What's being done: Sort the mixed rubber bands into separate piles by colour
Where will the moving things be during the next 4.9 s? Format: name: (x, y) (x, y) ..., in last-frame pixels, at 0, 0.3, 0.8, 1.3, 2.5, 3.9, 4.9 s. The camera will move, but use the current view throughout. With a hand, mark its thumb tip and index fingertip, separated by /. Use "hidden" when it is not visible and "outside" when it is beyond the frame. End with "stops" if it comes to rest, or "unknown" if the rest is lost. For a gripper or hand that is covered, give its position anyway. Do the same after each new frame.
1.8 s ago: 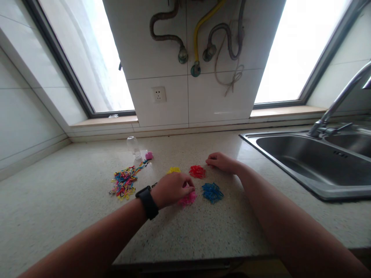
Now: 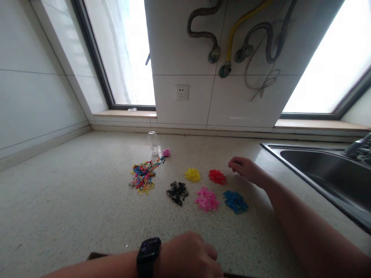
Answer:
blue rubber band: hidden hidden hidden hidden (194, 156) (229, 170) (228, 175)
right hand: (228, 164)/(231, 169) (208, 158)/(208, 161) (161, 171)/(160, 172) (155, 173)/(158, 172) (195, 159)/(196, 161) (231, 174)/(231, 175) (232, 178)/(232, 178)

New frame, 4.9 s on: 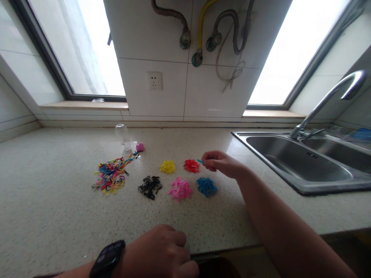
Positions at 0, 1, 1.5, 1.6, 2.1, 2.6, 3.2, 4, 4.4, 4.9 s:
blue rubber band: (201, 162) (203, 161) (202, 162) (202, 162) (203, 165) (201, 178) hidden hidden hidden hidden
left hand: outside/(182, 276) (193, 277)/(184, 275) (192, 277)/(183, 275) (191, 277)/(183, 275) (192, 275)/(183, 274) (193, 277)/(182, 275) (192, 276)/(182, 274) (191, 277)/(184, 274) (141, 166)/(144, 164) (117, 156)/(115, 155)
right hand: (204, 164)/(204, 165) (205, 164)/(206, 163) (205, 165)/(206, 164) (206, 164)/(206, 164) (206, 166)/(207, 168) (203, 179)/(203, 179) (200, 171)/(199, 173) (200, 157)/(201, 160) stops

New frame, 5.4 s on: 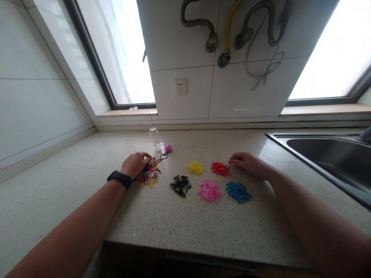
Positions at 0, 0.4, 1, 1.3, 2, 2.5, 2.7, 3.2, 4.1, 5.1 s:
red rubber band: hidden hidden (157, 153) (175, 154) (215, 208) (219, 208) (221, 209) (218, 208) (215, 211) (217, 166)
left hand: (150, 160)/(148, 157) (151, 160)/(149, 157) (158, 154)/(155, 156) (178, 155)/(173, 162) (215, 208)/(212, 212) (217, 214)/(215, 208) (218, 214)/(219, 210) (219, 213)/(215, 211) (219, 212)/(211, 211) (209, 165)/(207, 169)

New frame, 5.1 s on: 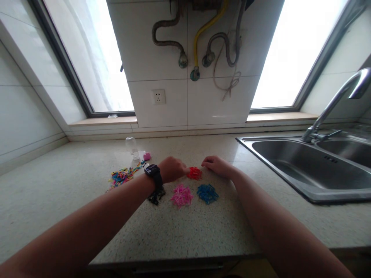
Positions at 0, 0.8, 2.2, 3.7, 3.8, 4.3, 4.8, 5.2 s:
black rubber band: hidden hidden hidden (152, 170) (156, 172) (161, 172) (160, 171) (160, 174)
left hand: (183, 170)/(182, 174) (207, 263)/(207, 254) outside outside/(196, 276) outside/(195, 276) (199, 277)/(189, 275) outside outside
right hand: (202, 165)/(203, 168) (203, 164)/(203, 168) (179, 160)/(179, 162) (154, 171)/(156, 172) (158, 171)/(160, 173) (163, 171)/(165, 174) (162, 170)/(164, 173) (161, 173)/(163, 173)

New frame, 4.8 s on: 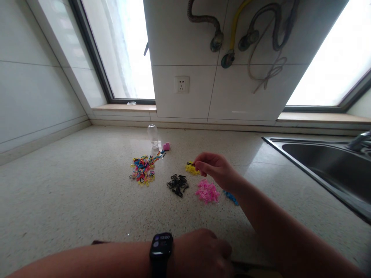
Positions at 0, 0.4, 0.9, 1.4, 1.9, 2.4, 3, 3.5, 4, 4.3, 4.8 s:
black rubber band: (191, 164) (190, 167) (188, 175) (185, 183) (184, 190) hidden hidden hidden hidden hidden hidden
left hand: outside outside outside outside outside outside outside outside (196, 185)/(196, 185) (163, 151)/(160, 152) (157, 156)/(156, 153)
right hand: (194, 164)/(194, 166) (192, 167)/(193, 167) (190, 173)/(190, 170) (188, 184)/(187, 183) (189, 191)/(186, 193) (189, 187)/(186, 189) (203, 159)/(202, 161) (227, 147)/(226, 152) (223, 150)/(222, 155) stops

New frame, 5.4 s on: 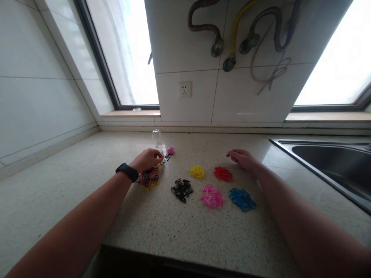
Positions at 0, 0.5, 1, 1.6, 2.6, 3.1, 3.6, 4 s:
blue rubber band: hidden hidden (181, 155) (188, 154) (187, 157) (192, 155) (192, 158) (188, 172)
left hand: (163, 159)/(162, 158) (171, 153)/(169, 157) (181, 153)/(179, 156) (187, 150)/(180, 157) (187, 150)/(181, 158) (188, 152)/(184, 158) (187, 154)/(187, 156) (187, 170)/(184, 171)

